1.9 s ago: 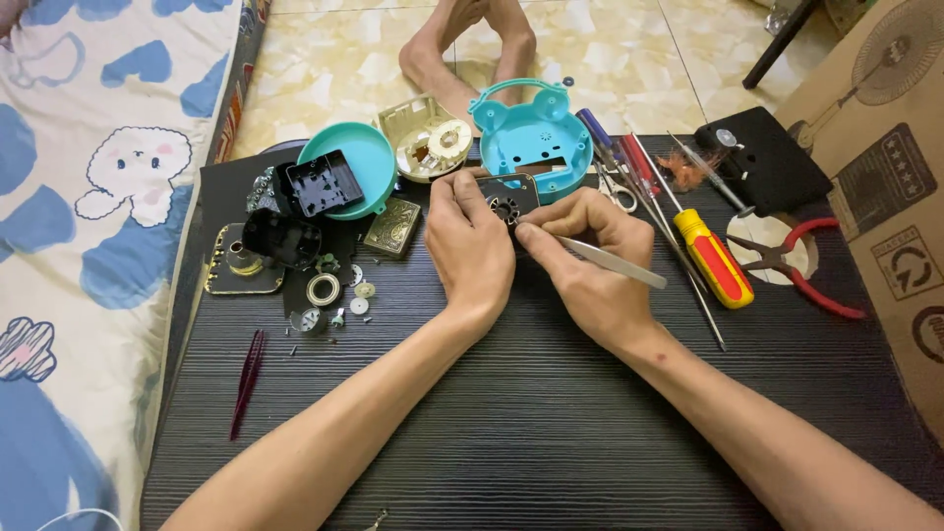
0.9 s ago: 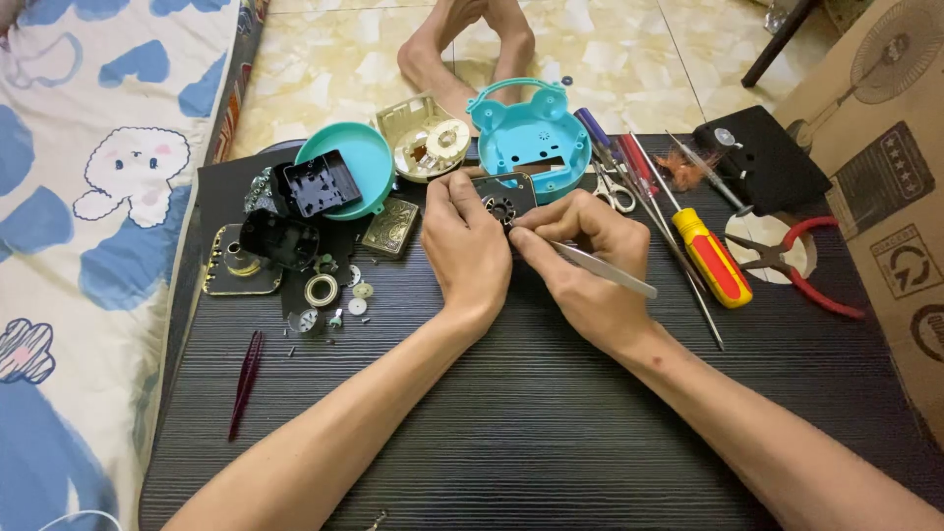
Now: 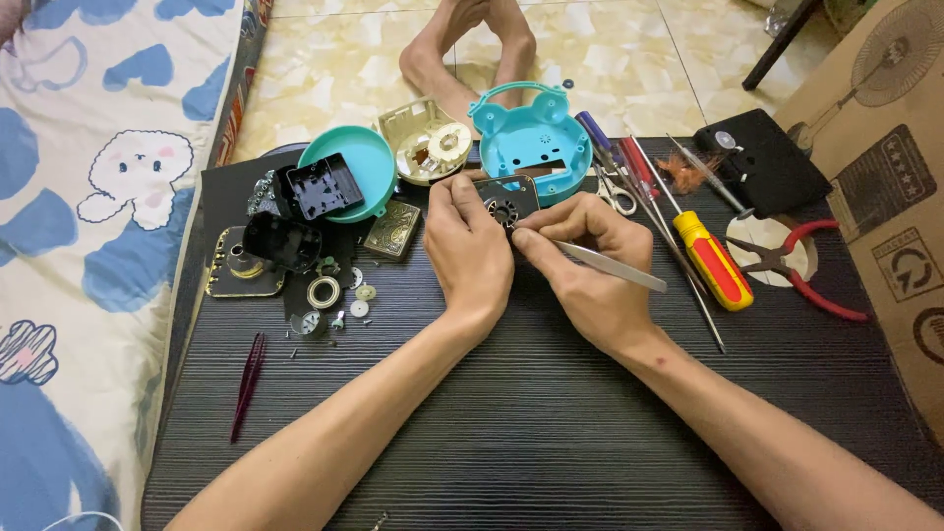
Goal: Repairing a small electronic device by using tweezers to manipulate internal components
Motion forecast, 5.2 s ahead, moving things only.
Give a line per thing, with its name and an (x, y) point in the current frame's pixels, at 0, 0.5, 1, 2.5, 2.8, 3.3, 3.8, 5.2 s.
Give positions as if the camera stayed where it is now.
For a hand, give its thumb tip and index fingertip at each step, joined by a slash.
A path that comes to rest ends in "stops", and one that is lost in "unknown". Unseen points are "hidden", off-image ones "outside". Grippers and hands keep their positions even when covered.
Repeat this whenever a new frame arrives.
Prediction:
silver metal tweezers: (593, 260) (592, 259) (592, 254) (597, 251) (597, 250) (599, 247) (604, 239) (593, 252)
left hand: (463, 176)/(482, 181) (461, 178)/(480, 181) (460, 180)/(482, 181) (476, 173)/(487, 187) (473, 172)/(485, 185) (469, 175)/(484, 189) (469, 176)/(486, 187) (531, 176)/(514, 195)

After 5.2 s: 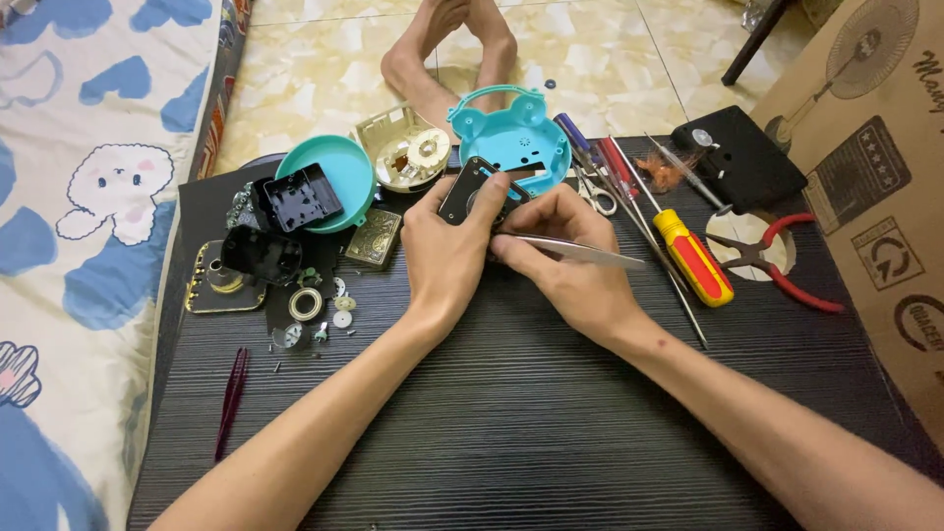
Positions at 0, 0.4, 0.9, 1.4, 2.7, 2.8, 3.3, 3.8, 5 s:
silver metal tweezers: (569, 249) (582, 238) (575, 249) (576, 248) (580, 247) (581, 247) (580, 248) (583, 248) (596, 247)
left hand: (506, 175)/(491, 194) (483, 171)/(479, 180) (489, 180)/(484, 186) (483, 176)/(481, 184) (486, 175)/(481, 186) (484, 172)/(480, 187) (484, 177)/(480, 189) (485, 177)/(481, 190) (495, 182)/(473, 175)
right hand: (498, 242)/(515, 229) (504, 229)/(531, 229) (496, 235)/(516, 236) (499, 235)/(519, 237) (501, 235)/(521, 242) (501, 233)/(522, 240) (504, 234)/(521, 239) (502, 232)/(523, 239) (517, 222)/(540, 227)

